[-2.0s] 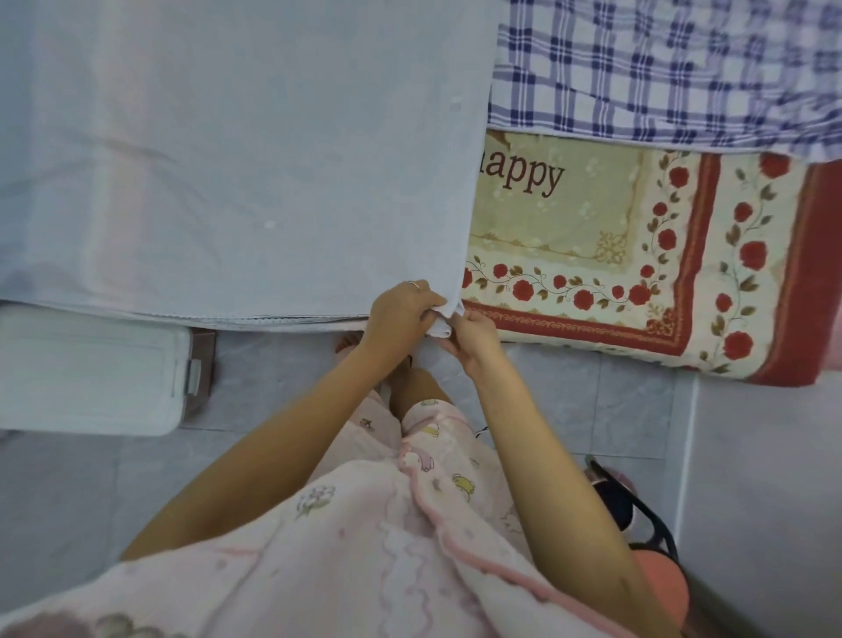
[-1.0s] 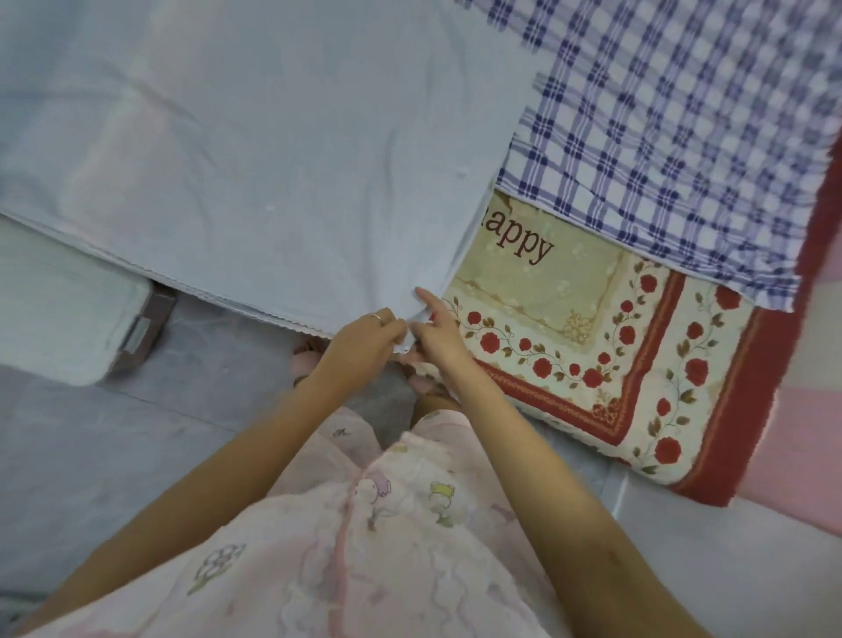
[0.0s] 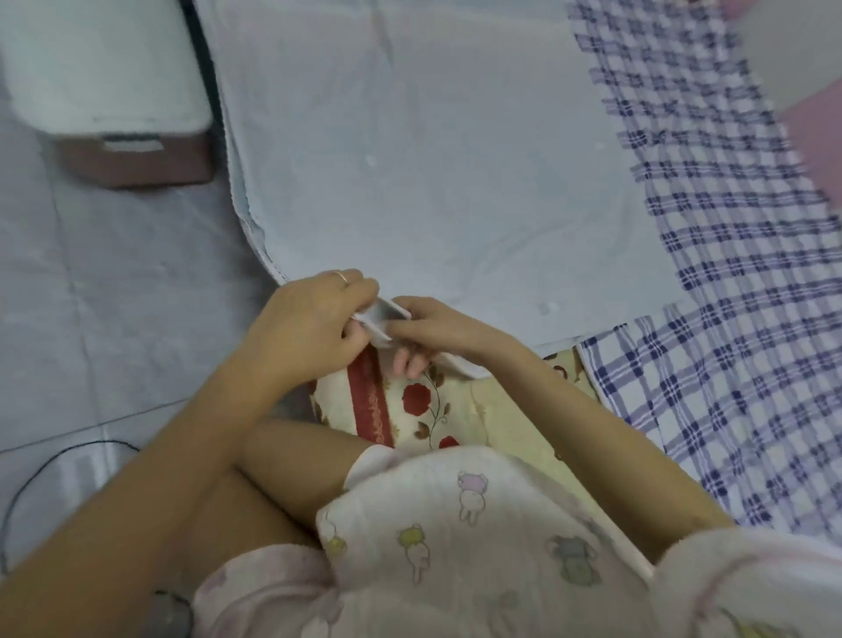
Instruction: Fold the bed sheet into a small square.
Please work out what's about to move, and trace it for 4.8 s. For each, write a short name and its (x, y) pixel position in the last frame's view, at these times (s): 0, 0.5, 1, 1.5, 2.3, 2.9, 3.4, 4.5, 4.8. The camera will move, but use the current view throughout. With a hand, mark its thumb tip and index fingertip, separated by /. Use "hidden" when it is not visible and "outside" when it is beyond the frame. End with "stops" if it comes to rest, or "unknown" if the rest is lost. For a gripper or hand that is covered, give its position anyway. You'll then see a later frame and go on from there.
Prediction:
pale blue striped bed sheet: (421, 132) (512, 206) (540, 214) (579, 232) (544, 225) (455, 240) (466, 259) (533, 245) (540, 234)
left hand: (353, 320)/(356, 313) (310, 412)/(304, 407) (507, 353)/(506, 336) (520, 345)/(531, 352) (382, 408)/(377, 395) (301, 403)/(316, 409) (310, 411)/(312, 401) (367, 429)/(323, 408) (498, 374)/(510, 333)
right hand: (389, 329)/(384, 335) (531, 334)/(524, 312) (672, 309)/(676, 289) (737, 274)/(731, 261) (491, 388)/(467, 360) (355, 395)/(337, 373) (369, 427)/(351, 407) (550, 345)/(545, 318) (621, 330)/(638, 305)

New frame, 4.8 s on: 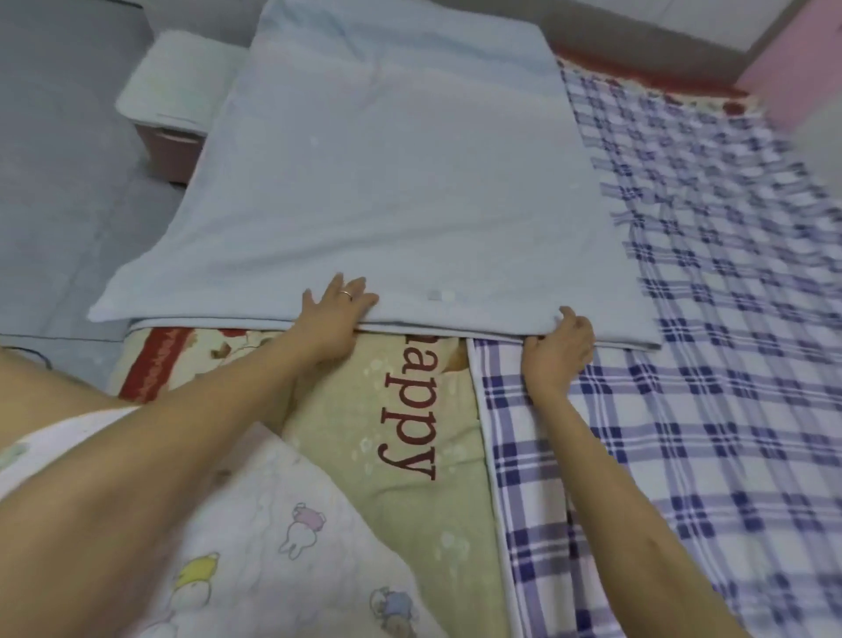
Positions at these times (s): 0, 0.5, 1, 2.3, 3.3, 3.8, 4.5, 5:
pale blue striped bed sheet: (401, 171) (408, 174) (414, 180) (375, 141) (333, 133) (339, 143) (364, 121) (350, 160)
left hand: (340, 328)/(371, 289) (344, 315)/(366, 281) (341, 330)/(363, 290) (165, 245)/(147, 260) (183, 165)/(189, 171) (212, 136)/(214, 146) (208, 138)/(248, 142) (215, 165)/(251, 184)
right hand: (538, 342)/(563, 314) (664, 334)/(666, 326) (671, 333)/(672, 323) (254, 238)/(252, 209) (279, 243)/(328, 247) (264, 228)/(326, 259) (195, 260)/(194, 294) (145, 277)/(139, 286)

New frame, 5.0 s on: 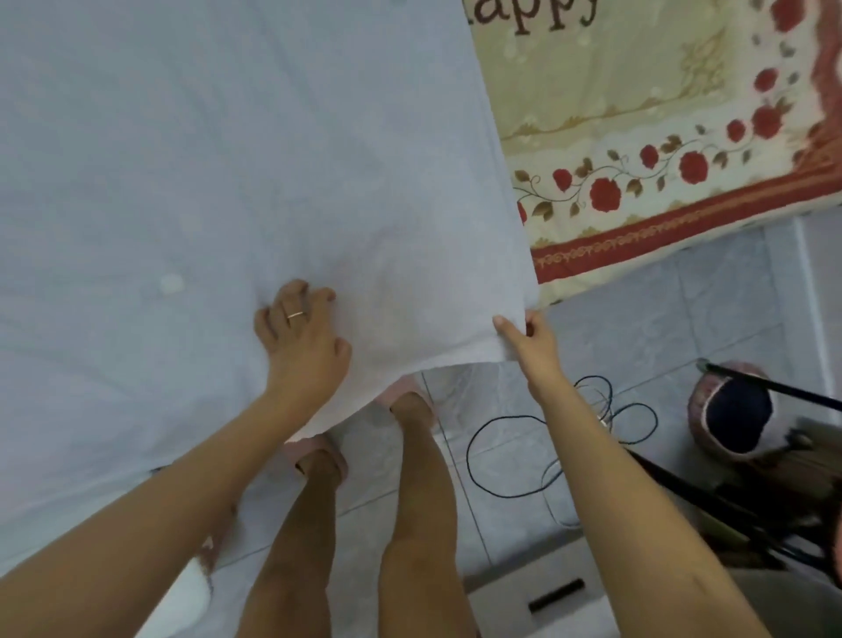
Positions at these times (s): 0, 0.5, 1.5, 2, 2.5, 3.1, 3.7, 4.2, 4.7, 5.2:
pale blue striped bed sheet: (210, 171) (268, 160) (336, 94) (332, 146) (176, 145) outside outside outside outside outside
left hand: (332, 345)/(324, 300) (427, 301)/(430, 254) (502, 192)/(510, 184) (477, 256)/(473, 209) (288, 295)/(280, 245) outside outside outside outside outside
right hand: (496, 318)/(504, 318) (539, 314)/(534, 316) (532, 312)/(526, 313) (539, 329)/(543, 317) (387, 279)/(368, 234) outside outside outside outside outside

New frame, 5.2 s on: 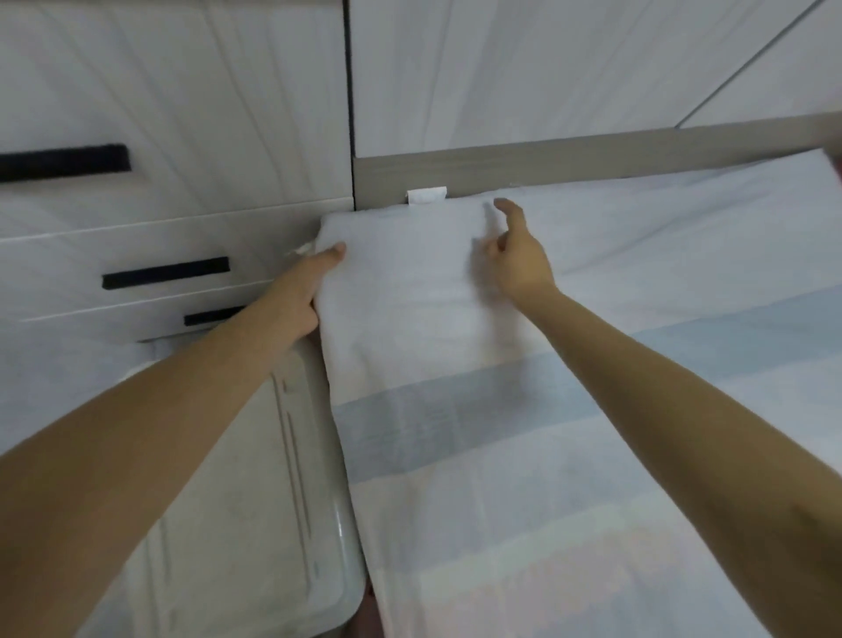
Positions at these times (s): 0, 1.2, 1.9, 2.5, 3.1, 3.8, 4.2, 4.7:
pale blue striped bed sheet: (618, 421) (616, 442) (691, 491) (709, 519) (691, 505) (649, 479) (643, 503) outside
left hand: (349, 244)/(356, 258) (332, 275)/(331, 270) (400, 405)/(423, 402) (390, 365)/(414, 322) (363, 357)/(422, 331) (405, 366)/(438, 324) (389, 350)/(378, 297) outside
right hand: (491, 236)/(496, 202) (367, 328)/(345, 316) (466, 401)/(463, 376) (484, 385)/(498, 351) (452, 344)/(466, 307) (510, 388)/(527, 348) (324, 586)/(329, 574) outside

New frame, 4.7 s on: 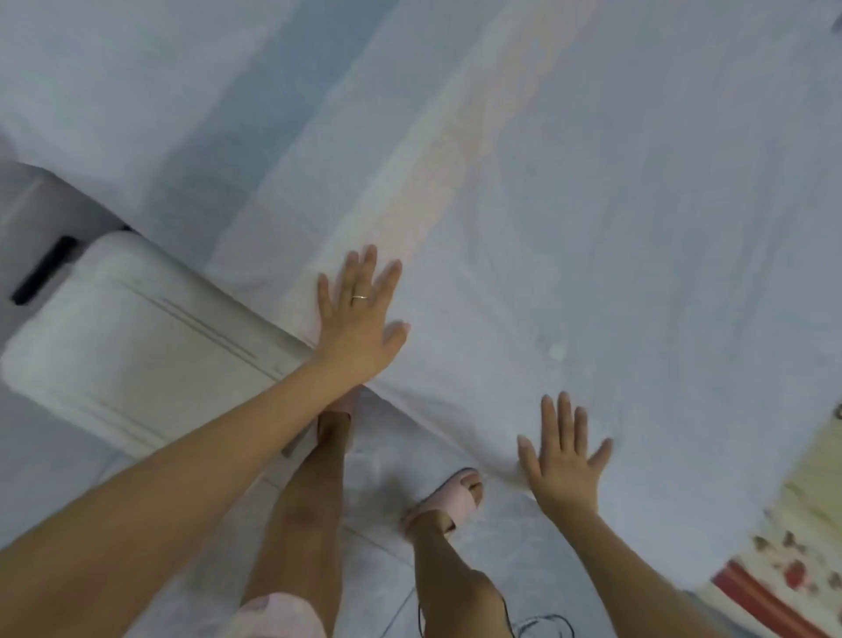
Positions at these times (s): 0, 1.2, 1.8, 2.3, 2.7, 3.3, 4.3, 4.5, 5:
pale blue striped bed sheet: (500, 184) (742, 372) outside hidden outside hidden outside (243, 55) (248, 93)
left hand: (404, 319)/(392, 258) (763, 599)/(750, 573) outside outside outside unknown
right hand: (528, 437)/(550, 400) (777, 614)/(771, 606) outside outside outside outside outside outside outside

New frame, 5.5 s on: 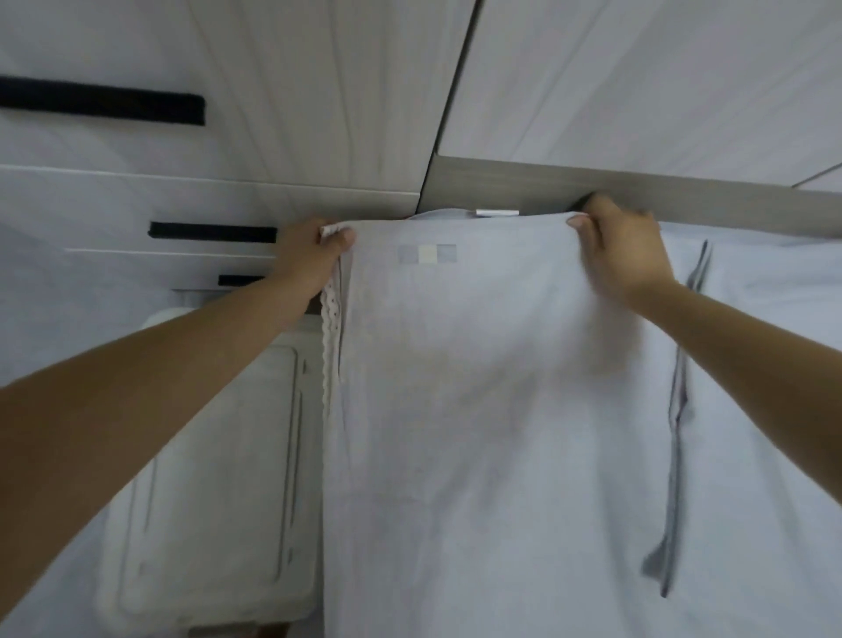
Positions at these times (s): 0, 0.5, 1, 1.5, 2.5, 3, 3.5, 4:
pale blue striped bed sheet: (579, 447) (592, 444) (644, 441) (684, 456) (816, 518) (789, 443) (795, 438) (800, 457)
left hand: (348, 225)/(344, 247) (398, 278)/(354, 239) (664, 457)/(637, 350) (674, 458)/(630, 347) outside outside outside outside
right hand: (578, 209)/(585, 215) (571, 251)/(586, 220) (683, 596)/(699, 498) (792, 565)/(789, 544) outside outside outside outside

